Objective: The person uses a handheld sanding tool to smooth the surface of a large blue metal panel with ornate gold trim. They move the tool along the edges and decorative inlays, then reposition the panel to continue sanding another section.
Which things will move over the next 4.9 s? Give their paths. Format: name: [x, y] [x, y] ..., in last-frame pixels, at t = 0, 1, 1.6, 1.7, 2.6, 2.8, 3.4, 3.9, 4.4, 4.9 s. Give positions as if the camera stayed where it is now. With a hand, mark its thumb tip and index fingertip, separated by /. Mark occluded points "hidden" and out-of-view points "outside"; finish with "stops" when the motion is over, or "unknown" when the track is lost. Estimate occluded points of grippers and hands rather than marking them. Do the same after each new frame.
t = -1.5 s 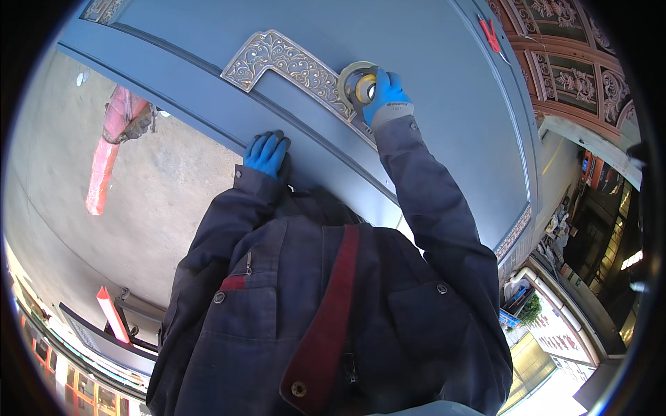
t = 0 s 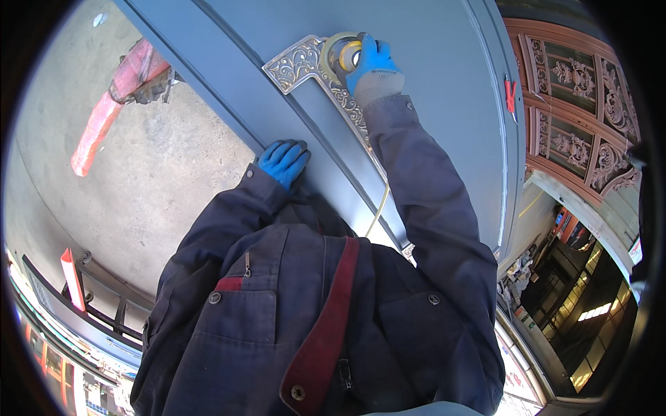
yellow and black pneumatic disc sander: [346, 57] [428, 239] [407, 213] [405, 209] [408, 209] [402, 210] [407, 217] [410, 218] [412, 228] [414, 234]
yellow air hose: [377, 213] hidden hidden hidden hidden hidden hidden hidden hidden [386, 287]
left hand: [298, 173]/[309, 152] [308, 168]/[314, 155] [322, 176]/[329, 161] [323, 178]/[330, 163] [324, 180]/[328, 165] [325, 180]/[330, 166] stops
right hand: [351, 74]/[361, 41] [421, 241]/[442, 235] [405, 218]/[422, 205] [405, 213]/[421, 202] [400, 214]/[420, 201] [397, 215]/[417, 202] [402, 218]/[421, 210] [402, 221]/[423, 212] [406, 228]/[425, 222] [410, 234]/[427, 229]

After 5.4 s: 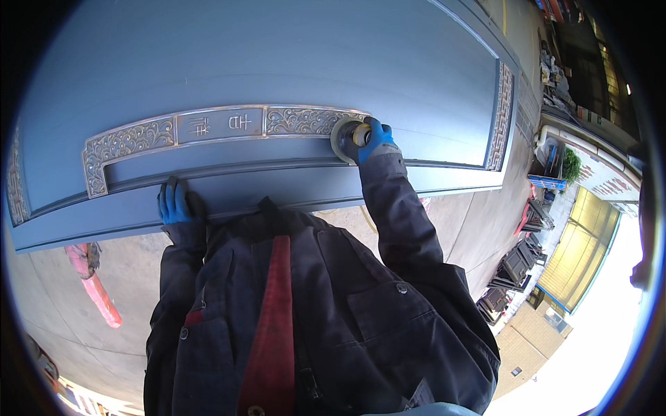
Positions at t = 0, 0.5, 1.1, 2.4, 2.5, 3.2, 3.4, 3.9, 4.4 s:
yellow and black pneumatic disc sander: [354, 137] [361, 136] [361, 145] [369, 140] [368, 143] [363, 160] [377, 128] [372, 115] [377, 115]
yellow air hose: [367, 220] [369, 225] [362, 232] [363, 233] [363, 233] [343, 221] [364, 228] [380, 212] [378, 211]
right hand: [345, 141]/[367, 119] [352, 141]/[373, 120] [357, 145]/[377, 128] [361, 141]/[383, 128] [361, 142]/[382, 130] [359, 157]/[378, 143] [369, 131]/[393, 114] [369, 118]/[386, 99] [370, 119]/[391, 101]

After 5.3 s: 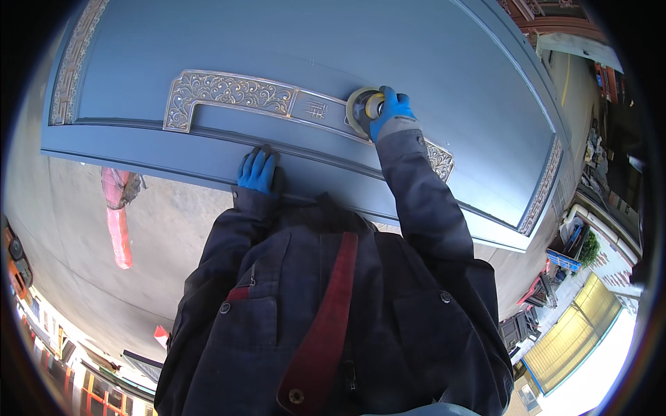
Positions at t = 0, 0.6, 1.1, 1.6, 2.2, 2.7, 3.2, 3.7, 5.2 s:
yellow and black pneumatic disc sander: [367, 109] [314, 120] [314, 127] [306, 132] [360, 156] [389, 159] [381, 150] [380, 147] [371, 159]
left hand: [277, 171]/[273, 154] [247, 176]/[244, 160] [248, 177]/[245, 160] [249, 178]/[245, 160] [247, 175]/[244, 159] [262, 168]/[263, 151] stops
right hand: [366, 117]/[384, 89] [310, 131]/[325, 97] [308, 139]/[322, 105] [303, 140]/[318, 109] [352, 163]/[378, 138] [378, 162]/[407, 149] [372, 156]/[398, 140] [375, 156]/[400, 137] [363, 167]/[389, 146]

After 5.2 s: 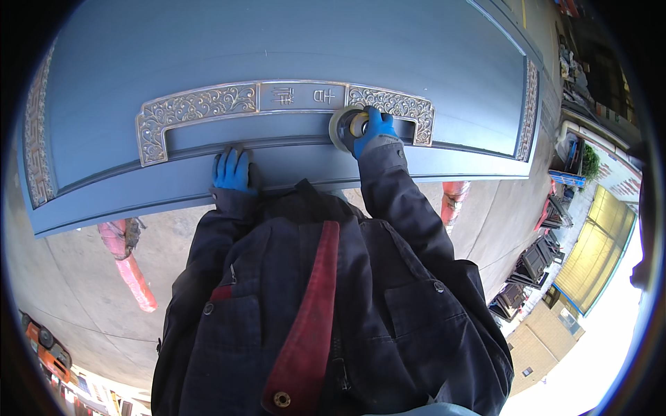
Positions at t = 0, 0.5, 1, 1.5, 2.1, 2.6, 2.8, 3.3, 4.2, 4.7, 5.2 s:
yellow and black pneumatic disc sander: [352, 127] [354, 143] [380, 157] [434, 167] [436, 149] [437, 145] [450, 146] [428, 146] [427, 131] [434, 129] [436, 122]
left hand: [251, 166]/[247, 152] [251, 166]/[245, 151] [273, 159]/[274, 138] [347, 136]/[345, 112] [340, 160]/[332, 137] unknown
right hand: [347, 137]/[366, 110] [350, 151]/[369, 123] [372, 164]/[398, 144] [427, 168]/[446, 157] [428, 152]/[447, 140] [429, 147]/[449, 136] [440, 145]/[462, 137] [422, 151]/[438, 132] [419, 138]/[440, 119] [423, 136]/[446, 120] [425, 131]/[445, 112]

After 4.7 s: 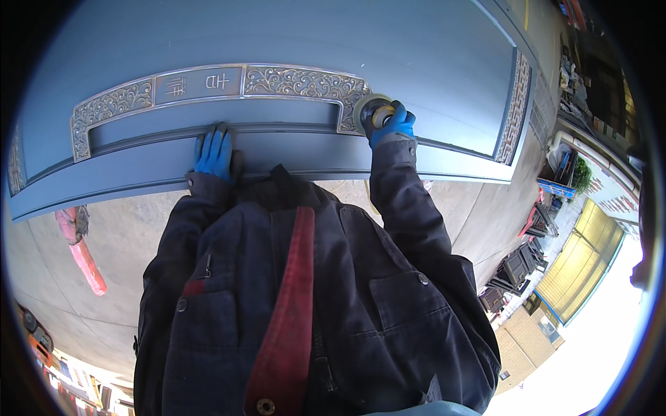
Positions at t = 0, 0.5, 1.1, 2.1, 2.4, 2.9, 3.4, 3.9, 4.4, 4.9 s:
yellow and black pneumatic disc sander: [376, 115] [379, 107] [344, 80] [271, 69] [291, 67] [279, 69] [399, 123] [365, 135] [246, 161] [130, 217]
yellow air hose: hidden hidden hidden hidden hidden hidden [377, 188] [320, 195] [249, 205] hidden
left hand: [238, 154]/[230, 129] [238, 154]/[229, 131] [238, 153]/[228, 132] [243, 153]/[233, 132] [243, 153]/[235, 132] [241, 153]/[231, 132] [212, 156]/[196, 137] [213, 156]/[199, 135] [165, 231]/[158, 217] [140, 244]/[120, 225]
right hand: [361, 124]/[392, 105] [364, 118]/[392, 94] [345, 92]/[359, 59] [281, 84]/[280, 48] [297, 85]/[298, 48] [289, 85]/[297, 47] [398, 121]/[412, 114] [363, 138]/[379, 121] [236, 172]/[263, 132] [129, 234]/[119, 189]

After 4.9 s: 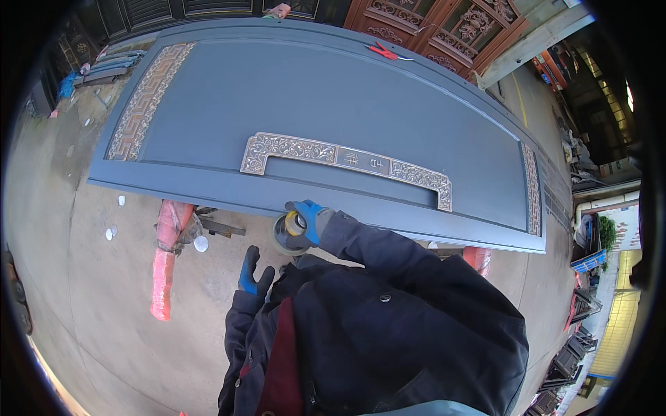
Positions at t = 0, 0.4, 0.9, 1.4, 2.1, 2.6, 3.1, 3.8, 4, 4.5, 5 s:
yellow and black pneumatic disc sander: [295, 229] [245, 258] [185, 330] [145, 377] [94, 353] [58, 257] [59, 200] [58, 147] [59, 151] [47, 156] [54, 172]
yellow air hose: hidden hidden hidden hidden hidden hidden [79, 233] [60, 200] [63, 204] [64, 206] [77, 209]
left hand: [269, 270]/[252, 248] [257, 277]/[231, 255] [200, 333]/[185, 320] [149, 379]/[143, 376] [97, 349]/[98, 343] [60, 262]/[72, 266] [56, 203]/[64, 201] [55, 145]/[68, 148] [58, 157]/[64, 156] [52, 165]/[56, 162] [63, 180]/[68, 177]
right hand: [290, 240]/[290, 205] [243, 278]/[232, 236] [180, 338]/[174, 309] [145, 374]/[153, 368] [91, 347]/[99, 344] [62, 273]/[66, 270] [57, 217]/[63, 216] [50, 168]/[57, 166] [53, 171]/[60, 168] [45, 173]/[49, 170] [49, 185]/[52, 188]

